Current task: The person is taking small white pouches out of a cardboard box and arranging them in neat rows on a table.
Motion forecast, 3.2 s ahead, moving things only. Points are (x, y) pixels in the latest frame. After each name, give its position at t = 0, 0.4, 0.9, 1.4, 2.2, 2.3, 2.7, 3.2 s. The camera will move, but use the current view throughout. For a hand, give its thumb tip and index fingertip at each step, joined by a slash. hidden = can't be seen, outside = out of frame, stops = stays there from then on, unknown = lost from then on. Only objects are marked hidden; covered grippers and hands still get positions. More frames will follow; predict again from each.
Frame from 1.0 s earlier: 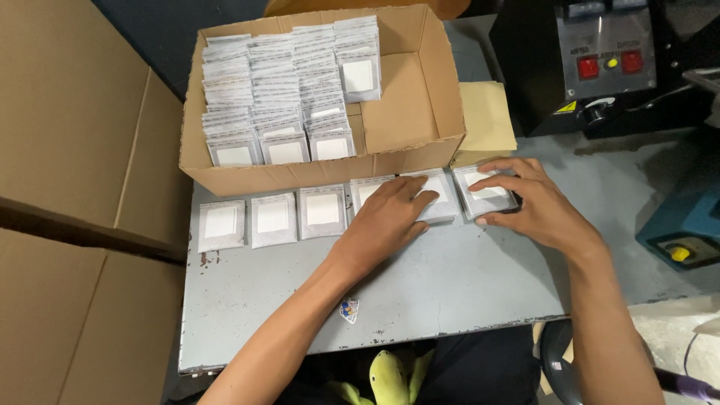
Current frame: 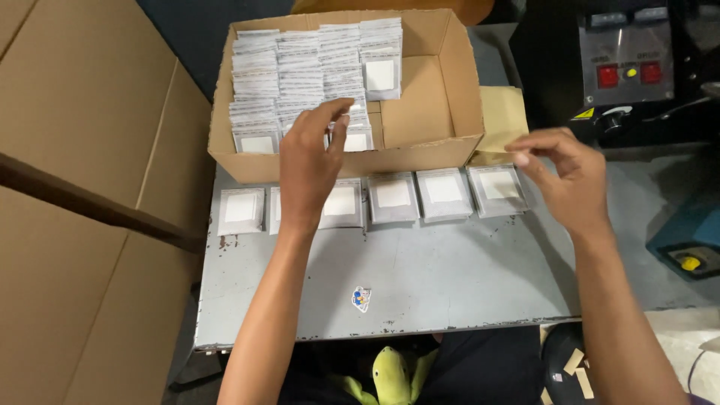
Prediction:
small bunch of white pouches: (380, 77) (380, 77) (377, 77) (382, 74) (408, 127) (409, 142) (410, 164) (416, 163)
left hand: (340, 121)/(350, 104) (338, 124)/(340, 106) (342, 129)/(340, 112) (342, 130)/(340, 116) (398, 109)/(391, 112) (398, 130)/(384, 118) (396, 141)/(397, 143) (394, 144)/(394, 154)
right hand: (515, 154)/(514, 150) (416, 75)/(418, 54) (378, 74)/(395, 61) (394, 70)/(402, 57) (416, 113)/(423, 98) (423, 128)/(428, 121) (430, 140)/(424, 142) (422, 150)/(429, 153)

